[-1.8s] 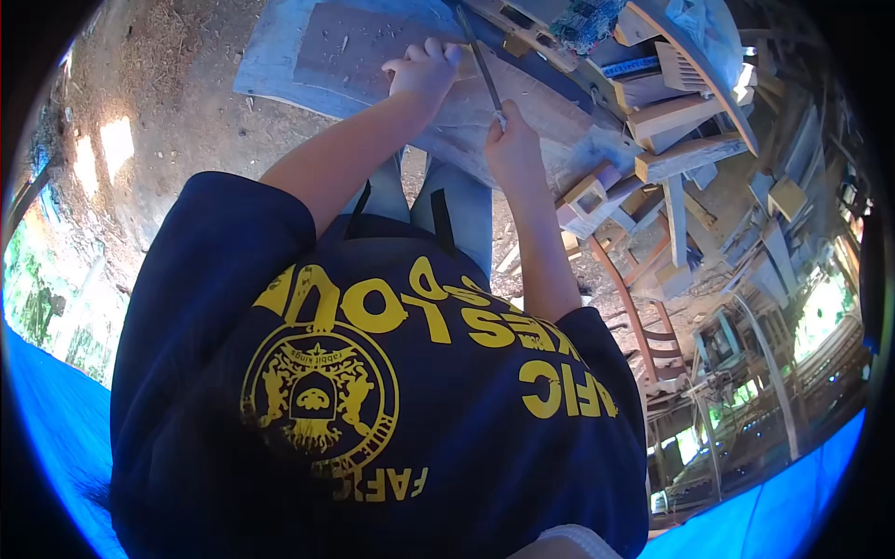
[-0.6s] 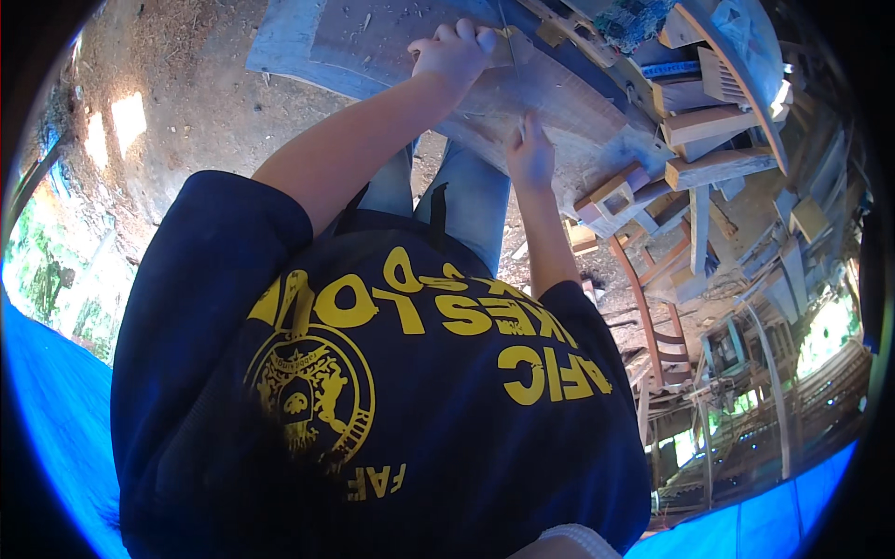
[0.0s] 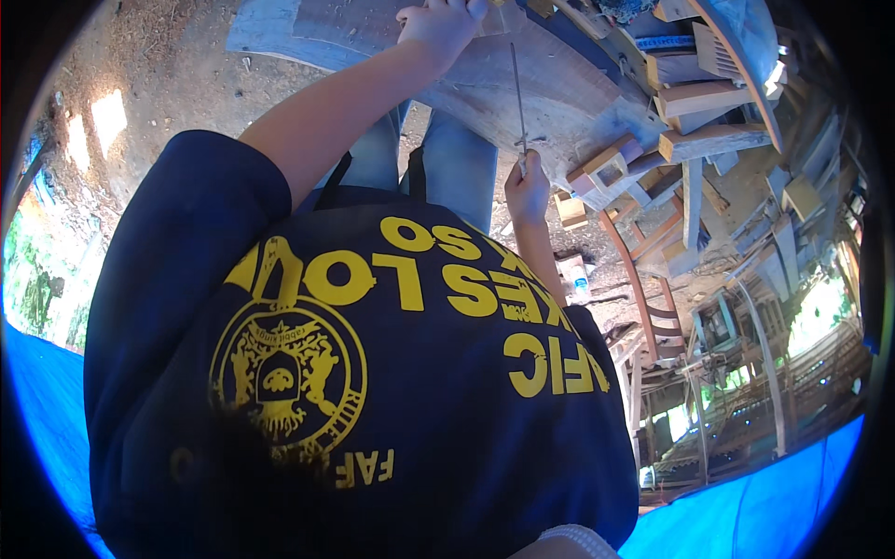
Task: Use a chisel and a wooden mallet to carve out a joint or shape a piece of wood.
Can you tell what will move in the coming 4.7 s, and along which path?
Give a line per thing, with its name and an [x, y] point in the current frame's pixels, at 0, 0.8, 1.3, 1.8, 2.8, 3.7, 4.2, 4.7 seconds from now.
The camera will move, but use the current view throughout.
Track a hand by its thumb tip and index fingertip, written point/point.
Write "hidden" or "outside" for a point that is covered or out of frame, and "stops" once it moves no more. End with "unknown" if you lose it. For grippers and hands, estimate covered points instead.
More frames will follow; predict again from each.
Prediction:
notched wooden block: [499, 17] [484, 22] [483, 20] [480, 19] [470, 13] [471, 17] stops
thin metal file with wrapped grip: [519, 106] [499, 67] [491, 70] [485, 67] [471, 43] [476, 53] [479, 60] [484, 70]
left hand: [457, 31]/[461, 4] [457, 48]/[451, 2] [438, 50]/[454, 4] [440, 53]/[450, 6] [428, 44]/outside [426, 43]/[440, 2] [432, 45]/[443, 2] [437, 46]/[449, 2]
right hand: [514, 163]/[523, 152] [498, 115]/[507, 101] [488, 118]/[498, 102] [486, 101]/[499, 83] [471, 78]/[479, 63] [471, 86]/[477, 75] [474, 106]/[484, 95] [479, 112]/[487, 95]

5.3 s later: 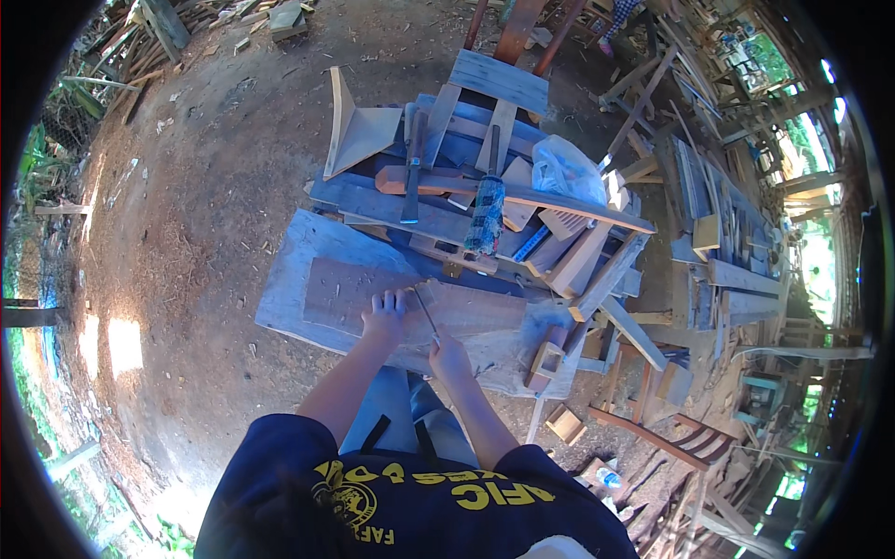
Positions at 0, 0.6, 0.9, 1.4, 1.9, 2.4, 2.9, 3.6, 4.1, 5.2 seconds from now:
right hand: [437, 356]/[440, 339] [440, 356]/[444, 340] [439, 349]/[442, 334] [445, 354]/[448, 338] [433, 346]/[440, 338] [434, 337]/[440, 333] [454, 368]/[462, 364] [445, 371]/[449, 366] [434, 346]/[441, 338] [440, 350]/[445, 336]

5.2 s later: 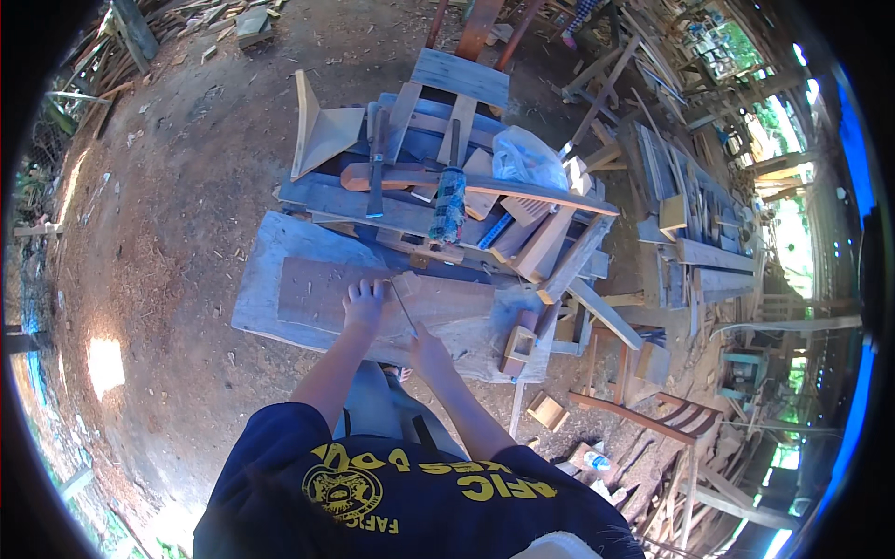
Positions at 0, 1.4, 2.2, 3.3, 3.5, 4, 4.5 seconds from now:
thin metal file with wrapped grip: [404, 307] [399, 296] [410, 314] [412, 317] [400, 286] [401, 288] [406, 308]

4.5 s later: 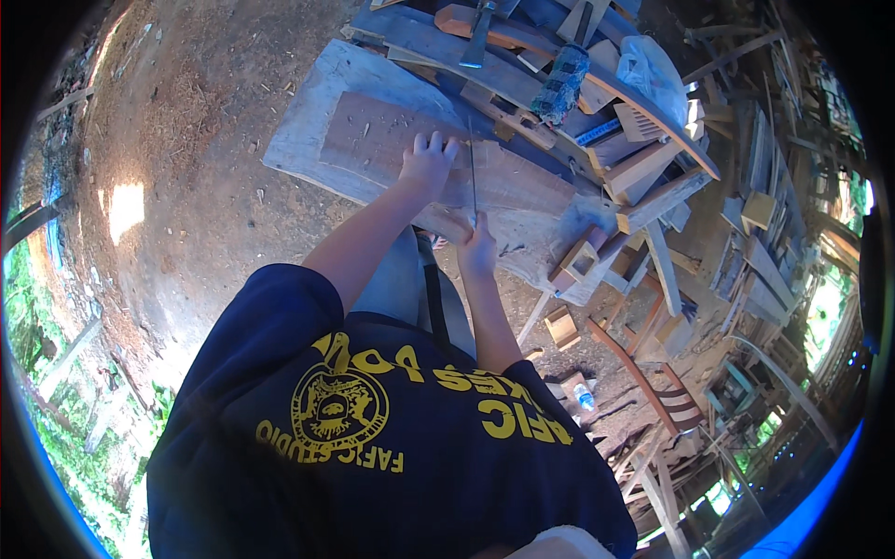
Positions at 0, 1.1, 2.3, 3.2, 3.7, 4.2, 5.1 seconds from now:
notched wooden block: [467, 155] [461, 151] [618, 303] [628, 372] [607, 316] [513, 291] [495, 239]
thin metal file with wrapped grip: [473, 179] [473, 223] [694, 325] [723, 375] [685, 303] [579, 263] [569, 264]
left hand: [433, 176]/[447, 140] [429, 168]/[428, 143] [569, 317]/[655, 250] [582, 384]/[643, 372] [577, 343]/[607, 298] [507, 267]/[490, 237] [492, 168]/[489, 151]
right hand: [469, 224]/[478, 210] [475, 275]/[480, 265] [643, 346]/[643, 310] [601, 402]/[667, 354] [612, 338]/[620, 309] [530, 310]/[524, 304] [512, 277]/[506, 282]

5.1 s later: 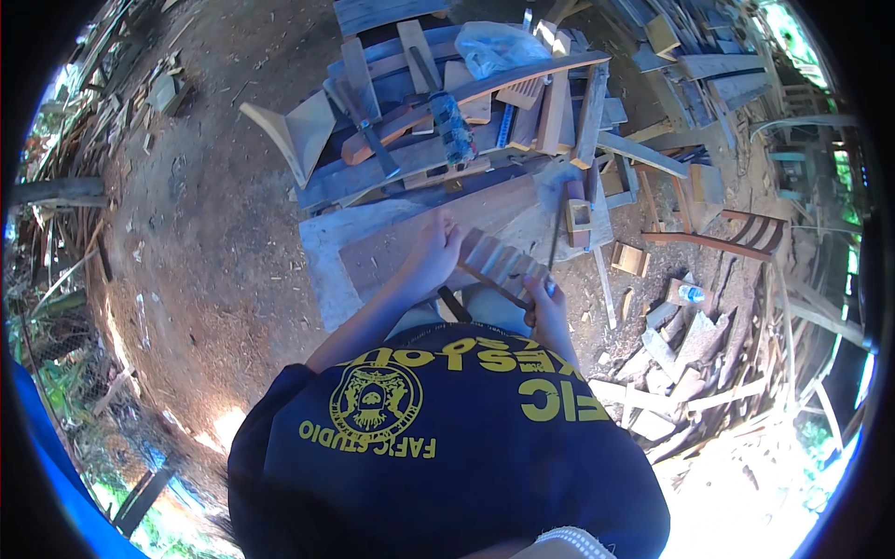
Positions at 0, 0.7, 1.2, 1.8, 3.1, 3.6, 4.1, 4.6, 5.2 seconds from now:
notched wooden block: [499, 266] [573, 265] [567, 261] [553, 256] [545, 260] [552, 266] [542, 256] [503, 245] [463, 251]
thin metal file with wrapped grip: [555, 238] [626, 252] [618, 250] [606, 250] [597, 246] [595, 256] [592, 251] [550, 238] [530, 206]
square wooden board: [468, 94] [469, 94] [499, 102] [536, 130] [481, 216] [481, 149] [462, 124] stops
left hand: [459, 229]/[450, 219] [488, 130]/[434, 121] [477, 108]/[434, 110] [461, 129]/[513, 147] [469, 229]/[438, 186] [442, 156]/[463, 167] [432, 135]/[453, 140] [503, 248]/[483, 233] [450, 247]/[434, 264]
right hand: [528, 278]/[530, 283] [597, 268]/[597, 276] [591, 265]/[590, 268] [576, 262]/[579, 267] [563, 264]/[571, 269] [570, 269]/[576, 275] [563, 263]/[568, 270] [527, 256]/[540, 250] [532, 249]/[534, 241]

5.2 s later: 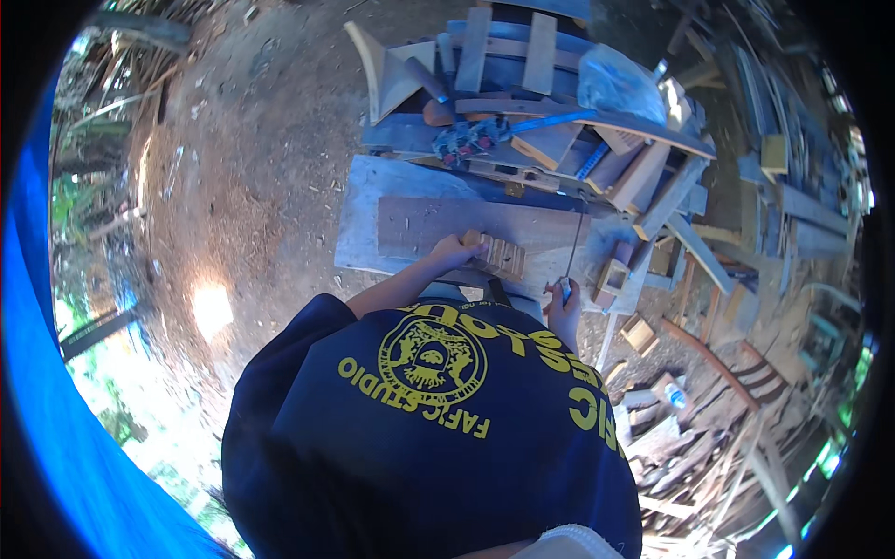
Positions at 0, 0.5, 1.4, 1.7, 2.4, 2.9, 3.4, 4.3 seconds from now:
notched wooden block: [494, 253] [484, 255] [559, 103] [555, 107] [551, 91] stops
thin metal file with wrapped grip: [575, 246] [564, 254] [555, 269] [553, 269] [552, 270] [550, 274] [552, 272] [537, 271]
flat pale wooden slat: [540, 55] [540, 55] [540, 55] [540, 55] [540, 55] [537, 47] [560, 18] [449, 238]
left hand: [484, 244]/[461, 251] [471, 240]/[461, 255] [548, 110]/[548, 126] [548, 118]/[544, 139] [551, 65]/[518, 66] [542, 62]/[516, 45] [565, 18]/[552, 6] [441, 235]/[439, 221]
right hand: [555, 287]/[562, 279] [553, 296]/[562, 298] [542, 311]/[547, 314] [541, 312]/[546, 315] [543, 312]/[546, 318] [541, 317]/[543, 324] [544, 314]/[549, 319] [534, 326]/[547, 316]

